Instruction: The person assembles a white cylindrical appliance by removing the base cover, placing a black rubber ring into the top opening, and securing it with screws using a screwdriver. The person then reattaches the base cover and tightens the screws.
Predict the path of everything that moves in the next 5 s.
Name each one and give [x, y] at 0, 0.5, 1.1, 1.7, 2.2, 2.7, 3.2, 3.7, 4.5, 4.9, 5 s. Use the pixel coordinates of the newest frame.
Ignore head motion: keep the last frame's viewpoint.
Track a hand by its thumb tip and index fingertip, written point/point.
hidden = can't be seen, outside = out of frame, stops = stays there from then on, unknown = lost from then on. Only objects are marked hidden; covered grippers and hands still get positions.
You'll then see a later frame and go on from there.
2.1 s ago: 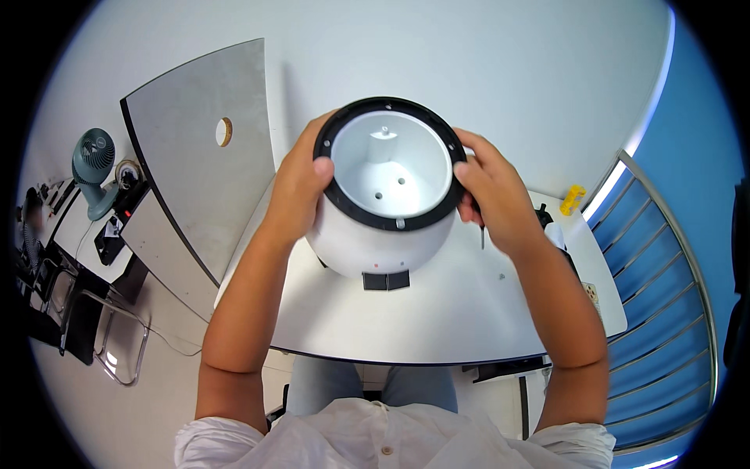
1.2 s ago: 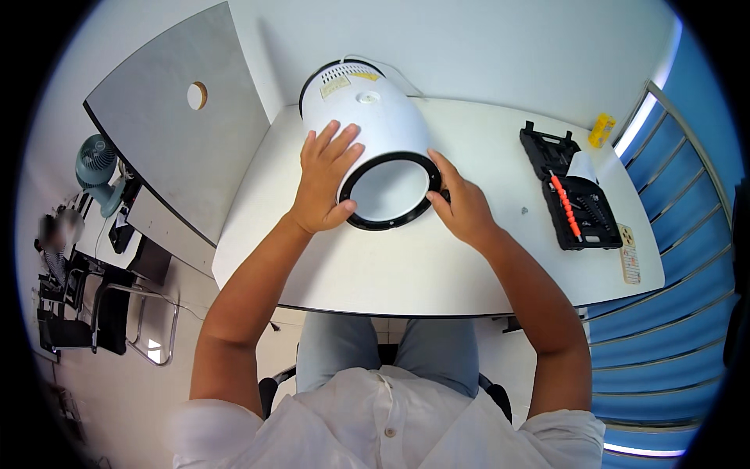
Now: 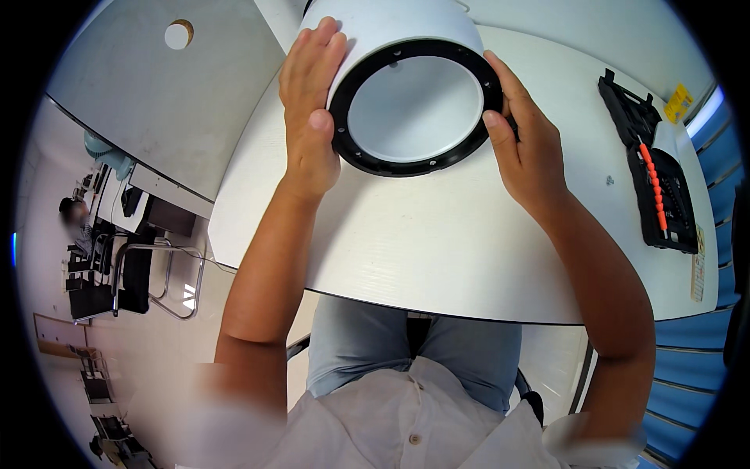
left hand: [320, 114]/[350, 36] [317, 117]/[354, 41] [320, 116]/[352, 40] [322, 111]/[353, 39] [319, 108]/[353, 40] [340, 109]/[352, 41] [338, 105]/[351, 39] [336, 105]/[351, 39] [311, 106]/[354, 38] [318, 107]/[355, 40] [321, 105]/[357, 40]

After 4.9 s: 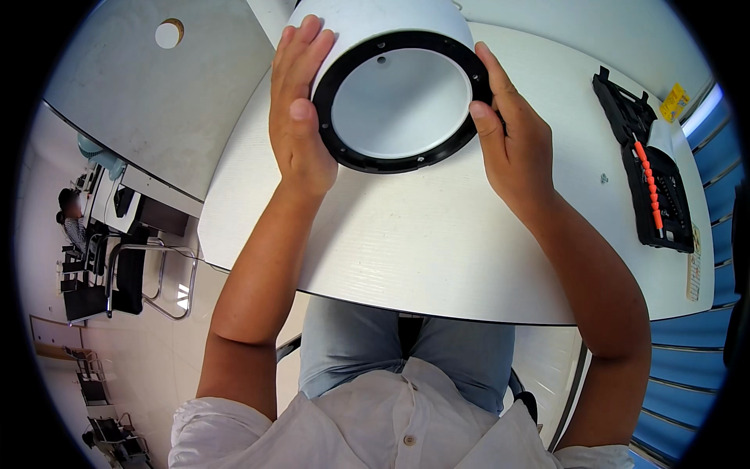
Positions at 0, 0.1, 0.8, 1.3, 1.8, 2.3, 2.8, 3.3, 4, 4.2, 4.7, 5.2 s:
right hand: [471, 104]/[476, 49] [471, 104]/[477, 49] [471, 103]/[476, 50] [471, 102]/[478, 46] [471, 103]/[479, 46] [472, 104]/[479, 46] [479, 120]/[477, 51] [479, 114]/[475, 52] [476, 112]/[470, 54] stops

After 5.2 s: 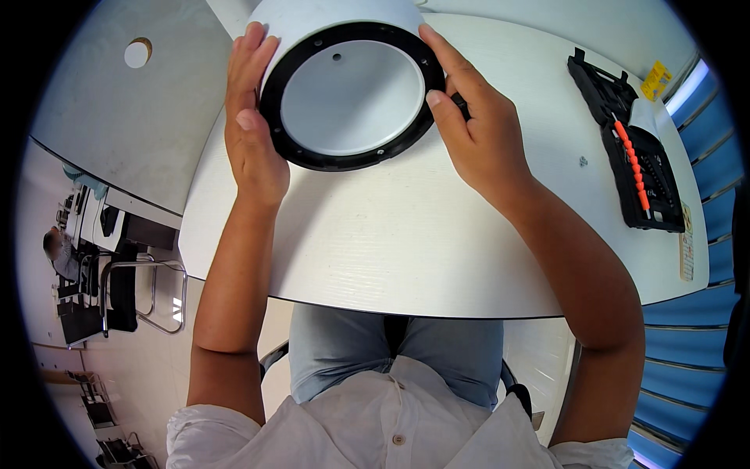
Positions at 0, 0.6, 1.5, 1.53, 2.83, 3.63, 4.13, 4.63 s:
white cylindrical appliance with black ring: [346, 74] [348, 67] [345, 68] [343, 69] [345, 64] [326, 68] [300, 72] [284, 64]
black-handled screwdriver: [461, 106] [459, 108] [460, 109] [459, 109] [597, 161] [528, 127] hidden hidden
small silver screw: hidden hidden hidden hidden [582, 161] [482, 109] [325, 53] [324, 51]
left hand: [247, 119]/[282, 35] [325, 90]/outside [314, 68]/[347, 14] [314, 68]/[346, 14] [307, 68]/[347, 18] [329, 67]/[352, 14] [304, 32]/[354, 9] [295, 36]/[349, 20]
right hand: [436, 98]/[423, 36] [435, 99]/[424, 36] [434, 103]/[427, 41] [434, 104]/[428, 42] [591, 167]/[591, 164] [492, 119]/[501, 112] [351, 71]/[354, 55] [342, 63]/[352, 58]

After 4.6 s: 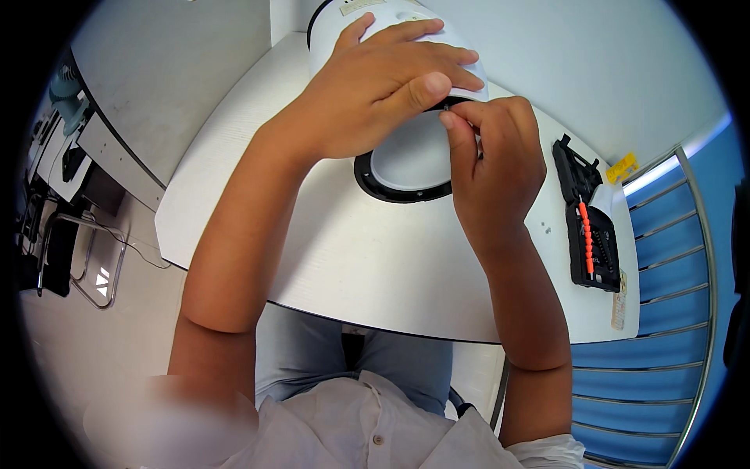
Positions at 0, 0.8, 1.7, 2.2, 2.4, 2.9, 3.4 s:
white cylindrical appliance with black ring: [404, 96] [399, 88] [403, 89] [419, 103] [418, 105] [417, 96] [418, 99]
black-handled screwdriver: hidden [495, 132] [509, 108] [510, 114] [512, 113] [537, 236] [503, 277]
left hand: [449, 91]/[463, 86] [457, 87]/[462, 84] [440, 120]/[467, 91] [436, 121]/[488, 86] [415, 123]/[474, 84] [420, 113]/[467, 88] [412, 115]/[463, 88]
right hand: [442, 118]/[458, 122] [452, 103]/[469, 94] [452, 112]/[482, 95] [443, 109]/[487, 94] [454, 106]/[488, 94] [554, 249]/[582, 240] [506, 298]/[517, 273]

